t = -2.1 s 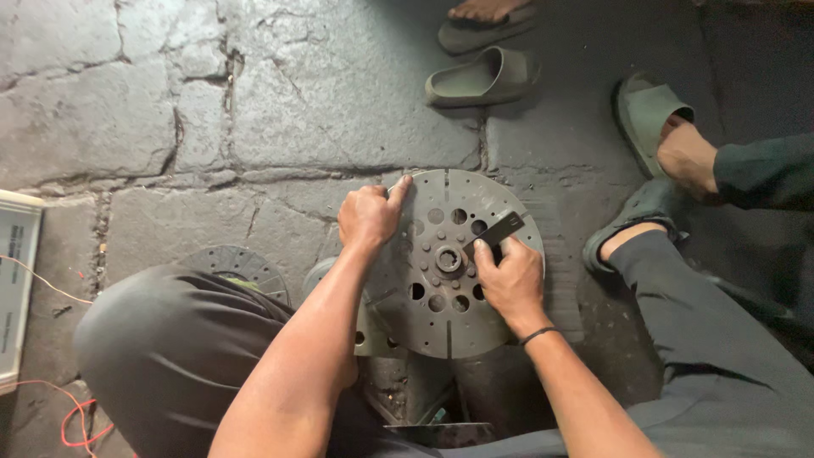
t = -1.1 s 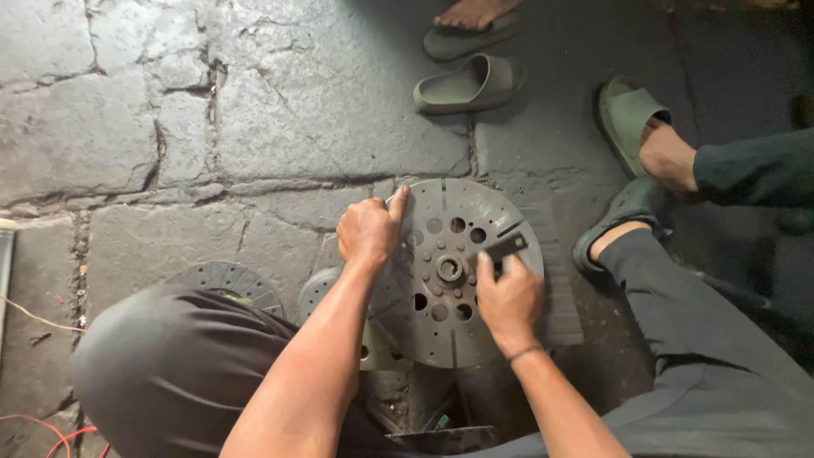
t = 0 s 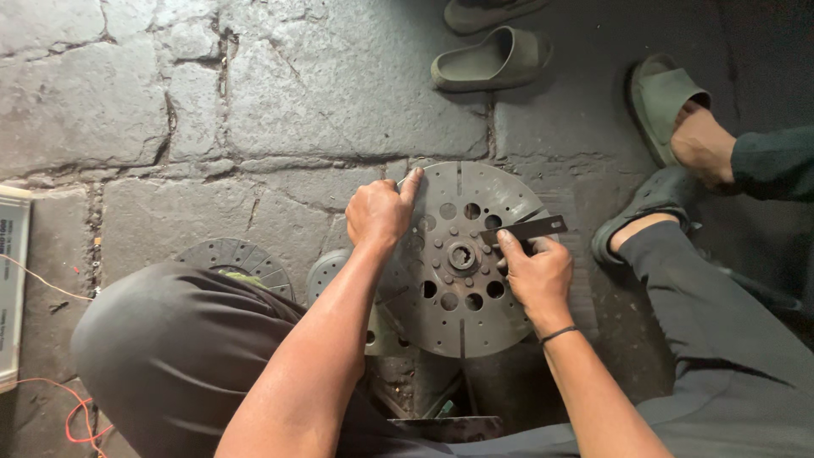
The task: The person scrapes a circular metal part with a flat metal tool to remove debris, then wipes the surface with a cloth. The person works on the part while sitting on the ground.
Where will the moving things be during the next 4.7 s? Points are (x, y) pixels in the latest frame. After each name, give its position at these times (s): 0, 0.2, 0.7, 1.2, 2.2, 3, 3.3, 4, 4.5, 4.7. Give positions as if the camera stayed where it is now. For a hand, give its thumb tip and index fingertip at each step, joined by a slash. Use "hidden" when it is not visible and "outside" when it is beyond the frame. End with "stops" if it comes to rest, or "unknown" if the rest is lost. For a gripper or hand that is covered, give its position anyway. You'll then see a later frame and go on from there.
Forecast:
flat dark metal scraper blade: (524, 230) (515, 239) (519, 241) (505, 248) (513, 246) (512, 246) (503, 246) (600, 214) (612, 206) (650, 208)
left hand: (419, 172)/(397, 196) (420, 171)/(395, 198) (421, 172)/(395, 197) (421, 171)/(397, 197) (420, 171)/(397, 197) (421, 169)/(398, 194) (421, 170)/(398, 194) (493, 188)/(476, 179) (526, 212)/(521, 218) (411, 159)/(404, 125)
right hand: (501, 233)/(506, 248) (495, 241)/(504, 239) (499, 239)/(506, 237) (491, 246)/(493, 236) (498, 243)/(500, 234) (499, 244)/(498, 232) (492, 251)/(490, 235) (585, 213)/(566, 218) (599, 208)/(584, 211) (640, 204)/(625, 205)

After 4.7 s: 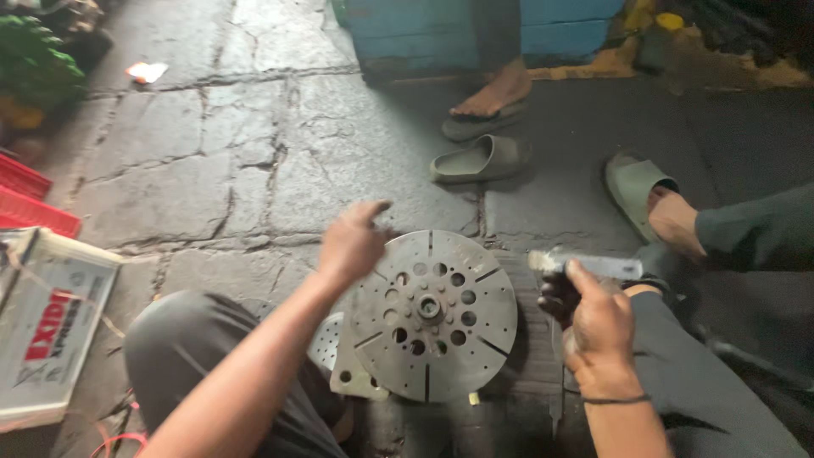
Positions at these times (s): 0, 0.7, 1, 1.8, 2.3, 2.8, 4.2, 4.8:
perforated round metal clutch disc: (429, 312) (429, 312) (429, 305) (423, 303) (420, 301) (424, 295) (421, 286) (422, 285)
flat dark metal scraper blade: (585, 266) (574, 277) (490, 299) (475, 287) (450, 297) (500, 282) (457, 267) (454, 265)
left hand: (391, 228)/(387, 203) (390, 225)/(384, 206) (400, 223)/(383, 220) (411, 223)/(390, 240) (409, 221)/(389, 239) (384, 219)/(375, 235) (374, 220)/(363, 244) (376, 220)/(366, 245)
right hand: (575, 262)/(565, 263) (555, 283)/(549, 292) (480, 305)/(483, 299) (458, 292)/(466, 290) (444, 304)/(449, 299) (481, 290)/(484, 295) (440, 276)/(451, 271) (440, 267)/(453, 267)

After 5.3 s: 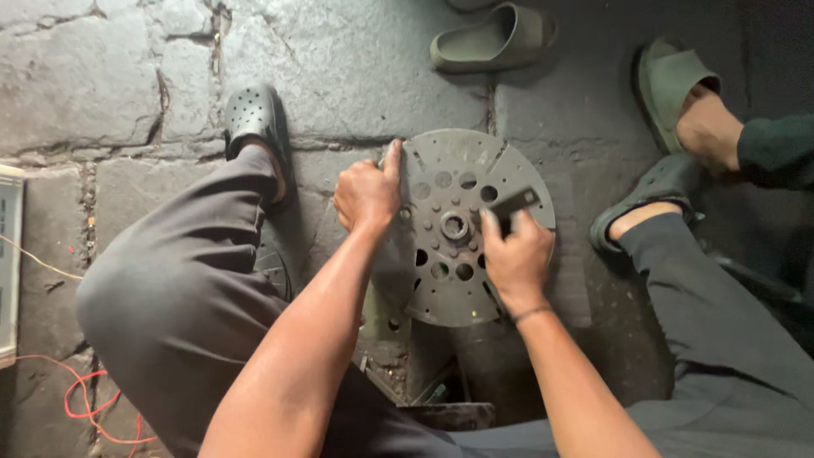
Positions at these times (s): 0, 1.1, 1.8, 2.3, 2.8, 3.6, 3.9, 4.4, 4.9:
flat dark metal scraper blade: (507, 206) (504, 220) (506, 201) (498, 229) (492, 209) (487, 204) (495, 219) (488, 210) (517, 202)
right hand: (483, 214)/(498, 211) (484, 222)/(495, 221) (485, 212)/(497, 214) (481, 231)/(492, 230) (476, 219)/(488, 223) (475, 210)/(484, 208) (481, 227)/(493, 227) (476, 220)/(487, 214) (500, 211)/(512, 213)

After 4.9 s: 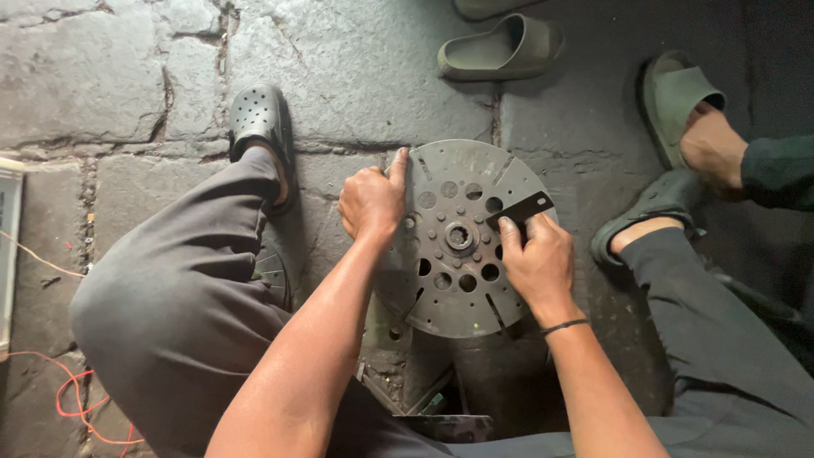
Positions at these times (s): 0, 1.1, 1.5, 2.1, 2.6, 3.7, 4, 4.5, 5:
perforated round metal clutch disc: (458, 237) (457, 237) (459, 237) (458, 234) (455, 233) (463, 207) stops
flat dark metal scraper blade: (520, 211) (497, 223) (527, 197) (500, 221) (528, 220) (543, 159) (550, 173) (510, 175) (516, 169)
left hand: (404, 151)/(383, 181) (405, 151)/(383, 180) (404, 150)/(382, 180) (405, 150)/(384, 179) (403, 149)/(382, 176) (389, 136)/(371, 153) (414, 42)/(375, 4) outside outside
right hand: (504, 220)/(515, 222) (494, 228)/(493, 214) (505, 203)/(506, 211) (487, 220)/(486, 212) (511, 215)/(511, 207) (541, 179)/(554, 172) (551, 184)/(555, 170) (528, 193)/(530, 181) (534, 187)/(533, 175)

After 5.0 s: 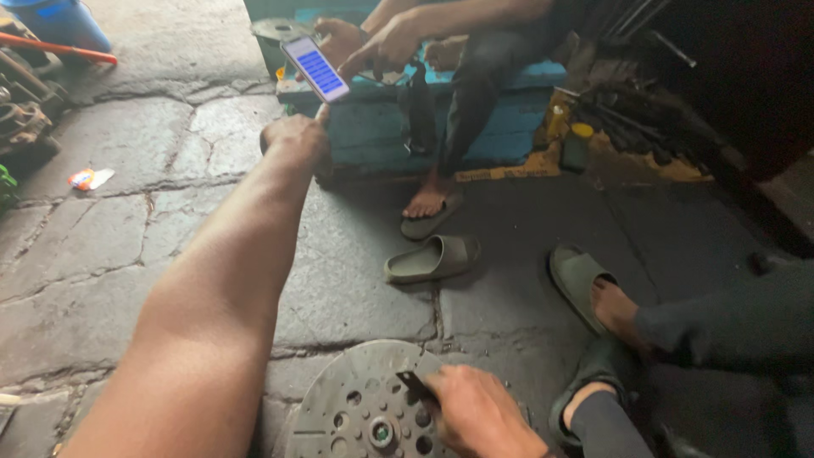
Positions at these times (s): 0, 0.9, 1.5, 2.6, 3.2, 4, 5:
perforated round metal clutch disc: (382, 430) (382, 430) (382, 430) (382, 430) outside stops
flat dark metal scraper blade: (417, 388) (418, 392) (425, 386) (455, 398) (444, 435) (449, 448) outside
left hand: (324, 179)/(323, 101) (319, 173)/(323, 97) (322, 184)/(323, 110) (354, 273)/(298, 216) (365, 368)/(343, 384) (366, 362)/(344, 383) (366, 361)/(345, 383)
right hand: (437, 405)/(435, 392) (433, 405)/(431, 394) (441, 402)/(445, 397) (453, 416)/(457, 398) (429, 448)/(438, 439) (437, 447)/(451, 455) outside/(438, 454)

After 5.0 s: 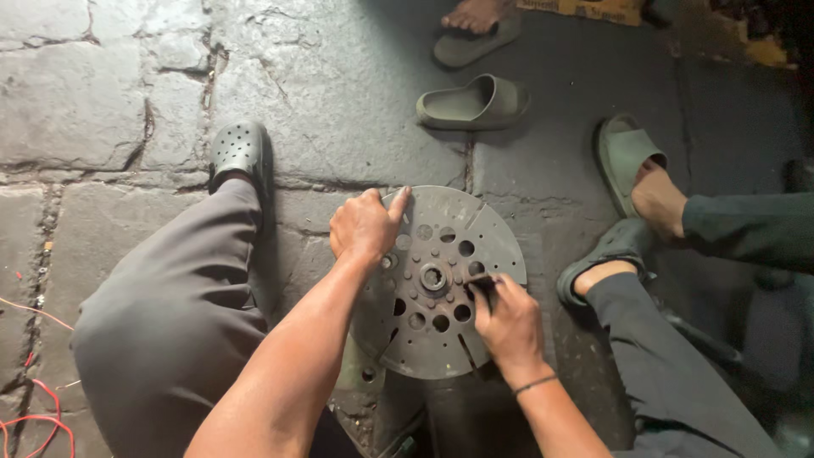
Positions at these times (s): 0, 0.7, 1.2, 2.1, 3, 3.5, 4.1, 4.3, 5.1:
flat dark metal scraper blade: (481, 282) (480, 284) (472, 311) (477, 293) (471, 300) (478, 296) (471, 315) (471, 322) (466, 290)
right hand: (476, 287)/(478, 278) (474, 290)/(475, 282) (469, 311)/(474, 292) (465, 303)/(472, 293) (464, 305)/(471, 303) (470, 302)/(479, 302) (468, 311)/(478, 302) (466, 312)/(481, 312) (467, 283)/(482, 285)

